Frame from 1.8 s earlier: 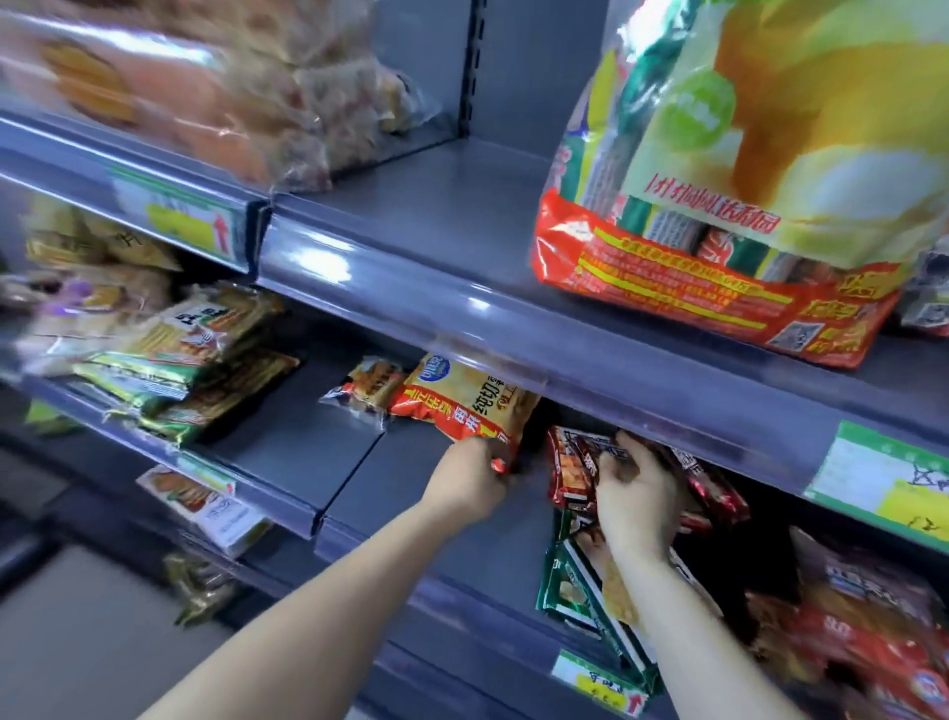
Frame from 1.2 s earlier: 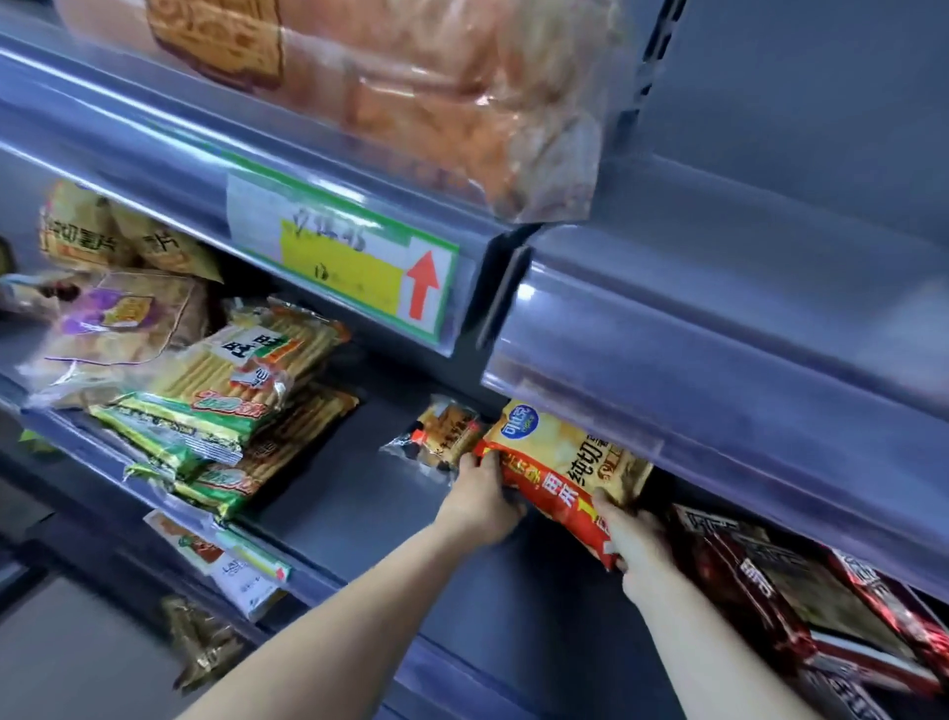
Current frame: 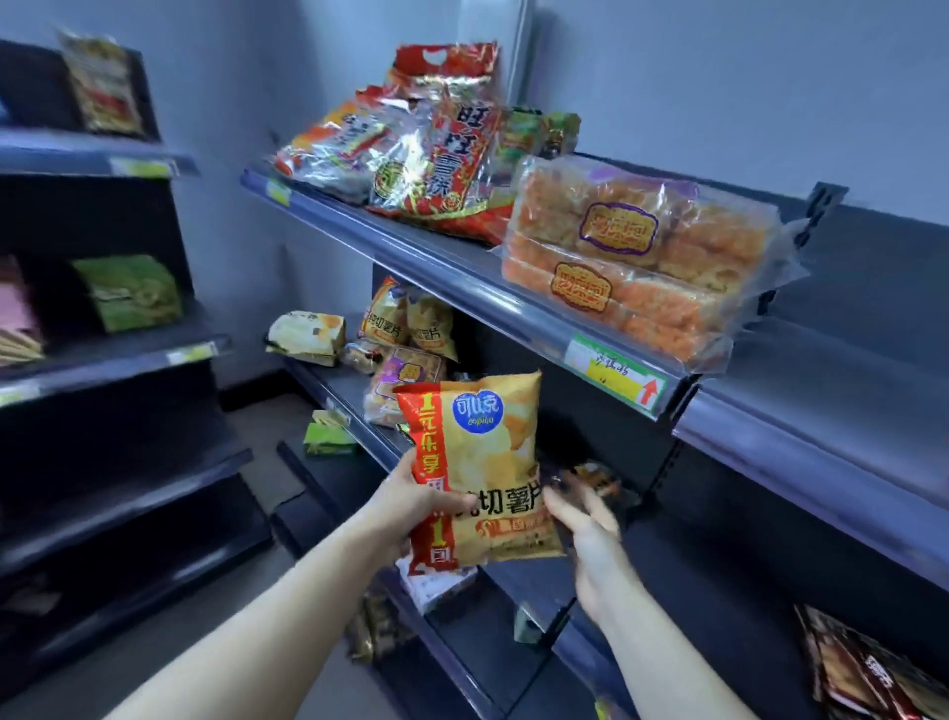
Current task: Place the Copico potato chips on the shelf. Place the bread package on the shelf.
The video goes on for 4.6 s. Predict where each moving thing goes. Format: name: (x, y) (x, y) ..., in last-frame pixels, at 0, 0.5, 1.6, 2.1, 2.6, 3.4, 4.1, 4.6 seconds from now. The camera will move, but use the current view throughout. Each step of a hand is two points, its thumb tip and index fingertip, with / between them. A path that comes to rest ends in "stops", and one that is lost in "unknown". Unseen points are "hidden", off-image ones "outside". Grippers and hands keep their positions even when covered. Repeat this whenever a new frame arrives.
yellow and red Copico chips bag: (477, 471) (311, 382) (328, 299) (342, 301) (378, 322) stops
small clear-wrapped toast bread pack: (363, 356) hidden hidden (390, 332) (412, 351) (412, 352) (505, 421) (681, 616)
left hand: (479, 517)/(458, 464) (300, 419)/(308, 379) (323, 311)/(311, 298) (336, 307)/(331, 300) (366, 332)/(369, 314) (397, 347)/(405, 340) (470, 399)/(463, 398) (597, 561)/(611, 548)
right hand: (540, 488)/(553, 464) (338, 407)/(352, 373) (364, 368)/(380, 351) (399, 316)/(405, 316) (425, 331)/(427, 341) (420, 338)/(395, 327) (525, 421)/(521, 415) (731, 655)/(714, 639)

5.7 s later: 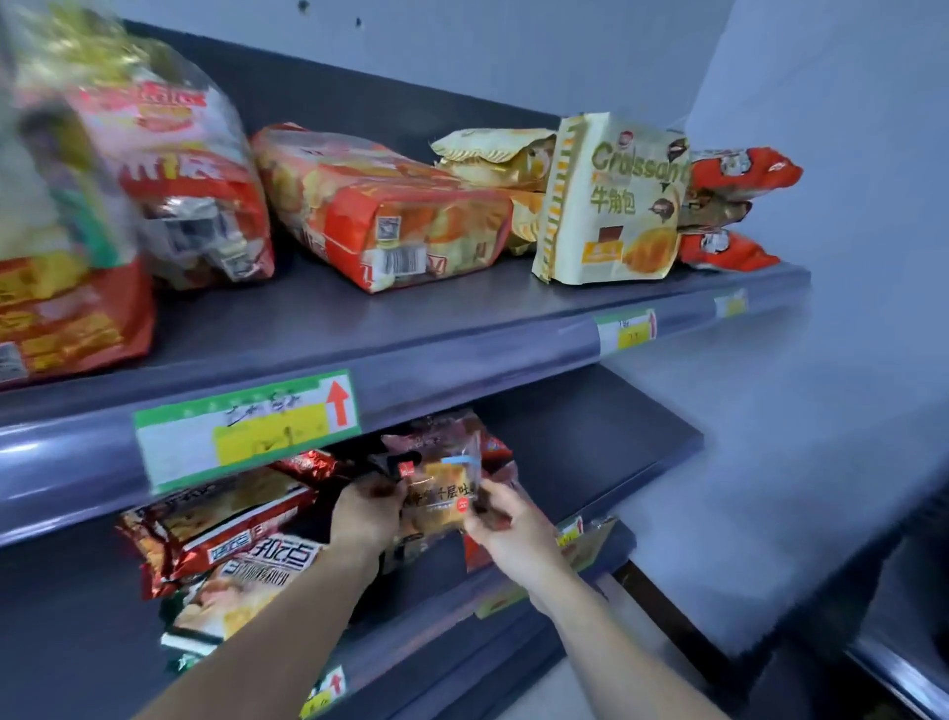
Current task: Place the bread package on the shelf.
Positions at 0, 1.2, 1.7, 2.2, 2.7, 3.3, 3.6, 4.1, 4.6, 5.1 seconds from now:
small clear-wrapped toast bread pack: (439, 493) (520, 464) (517, 474) stops
left hand: (404, 481)/(407, 497) (491, 456)/(487, 461) (480, 493)/(476, 509) (295, 612)/(265, 601) outside unknown
right hand: (462, 513)/(472, 475) (543, 467)/(540, 432) (534, 460)/(529, 436) (406, 536)/(388, 501) outside outside outside outside outside outside

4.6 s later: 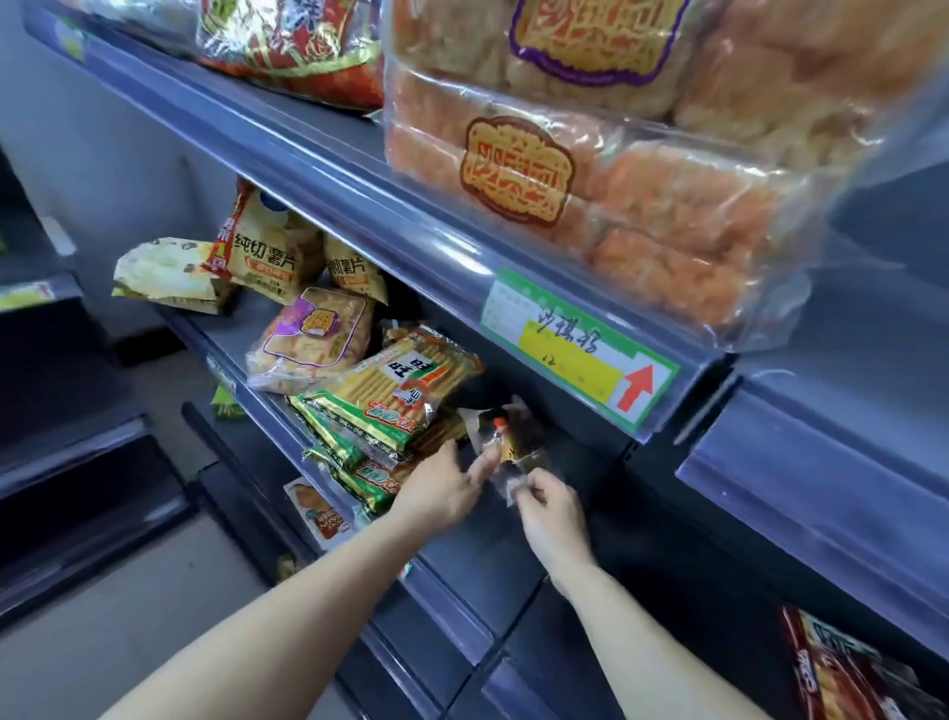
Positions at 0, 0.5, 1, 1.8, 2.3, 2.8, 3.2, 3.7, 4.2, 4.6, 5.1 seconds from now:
small clear-wrapped toast bread pack: (507, 444) (553, 519) outside outside outside outside outside hidden hidden hidden hidden
left hand: (499, 446)/(465, 450) (547, 527)/(533, 497) outside outside outside outside outside outside (191, 683)/(218, 619) (244, 435)/(255, 422) (266, 352)/(250, 345)
right hand: (515, 489)/(515, 506) (610, 566)/(627, 553) outside unknown

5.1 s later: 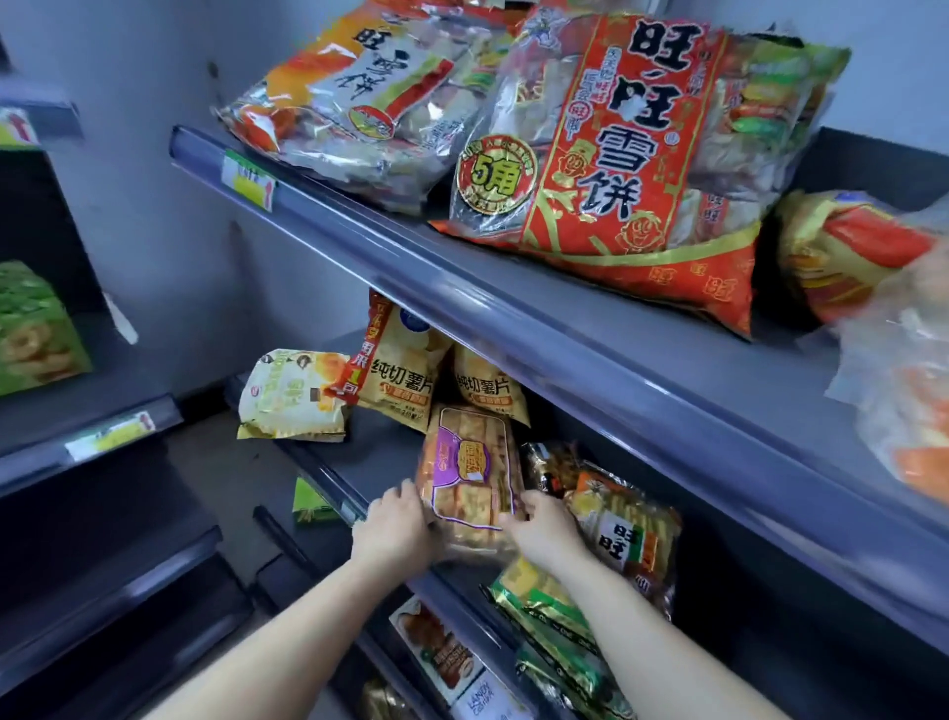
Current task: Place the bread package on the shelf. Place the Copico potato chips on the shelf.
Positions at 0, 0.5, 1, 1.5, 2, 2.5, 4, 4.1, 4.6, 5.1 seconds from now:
clear sachima pastry package with purple label: (470, 475) (465, 482) (446, 544) outside hidden hidden hidden hidden hidden hidden
yellow and red Copico chips bag: (845, 252) (845, 252) (845, 252) (845, 252) hidden hidden outside outside outside outside
left hand: (443, 520)/(416, 504) (454, 470)/(419, 472) (415, 525)/(395, 482) outside/(376, 600) unknown
right hand: (500, 515)/(515, 496) (507, 493)/(510, 511) (529, 509)/(569, 500) outside/(665, 666) unknown

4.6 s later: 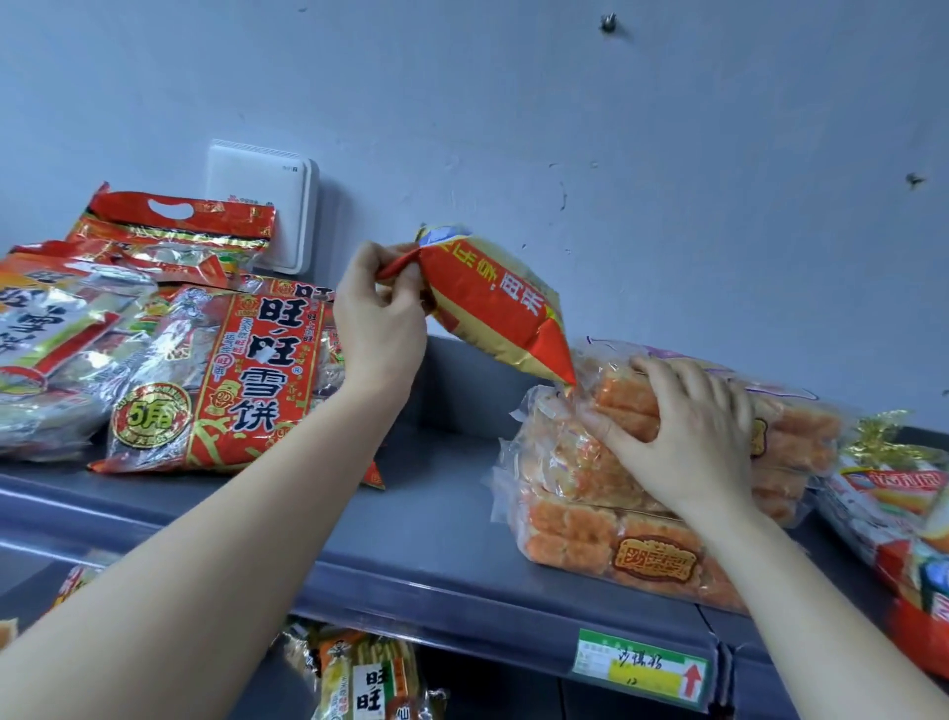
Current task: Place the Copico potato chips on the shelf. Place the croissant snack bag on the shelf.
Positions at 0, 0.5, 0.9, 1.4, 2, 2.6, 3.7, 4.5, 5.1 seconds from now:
yellow and red Copico chips bag: (489, 304) (424, 382) (283, 542) outside outside (161, 664) (106, 694) (93, 629) (93, 629)
cream croissant snack bag: outside outside outside outside outside outside outside (84, 684) outside
left hand: (411, 265)/(418, 266) (299, 361)/(281, 328) (123, 494)/(91, 464) outside outside/(4, 717) (43, 659)/(12, 643) outside (22, 626)/(23, 636) (366, 706)/(368, 692)
right hand: (587, 409)/(631, 368) (533, 369)/(536, 326) (340, 545)/(350, 505) outside (130, 712)/(134, 694) (94, 708)/(187, 604) outside/(50, 659) (205, 662)/(217, 660) outside

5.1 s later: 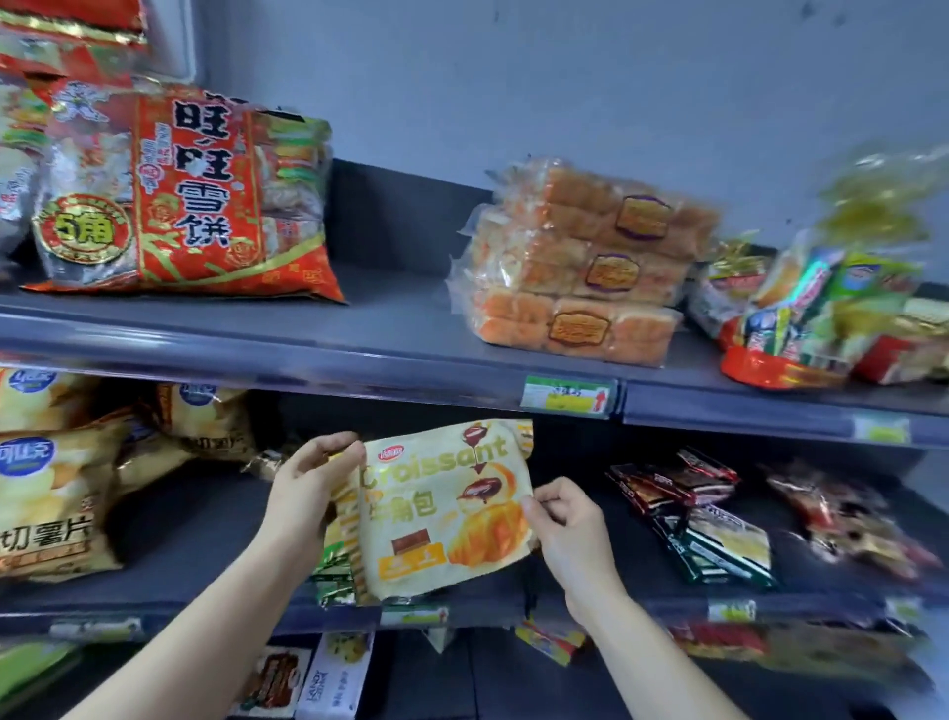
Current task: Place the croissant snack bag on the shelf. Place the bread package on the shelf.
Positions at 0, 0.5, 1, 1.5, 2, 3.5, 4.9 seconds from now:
cream croissant snack bag: (442, 508) (821, 524) outside outside outside outside hidden
left hand: (362, 453)/(362, 444) (720, 453)/(682, 423) outside outside outside outside (558, 646)/(536, 628)
right hand: (523, 500)/(527, 517) (906, 521)/(912, 541) outside outside outside outside (592, 557)/(581, 546)

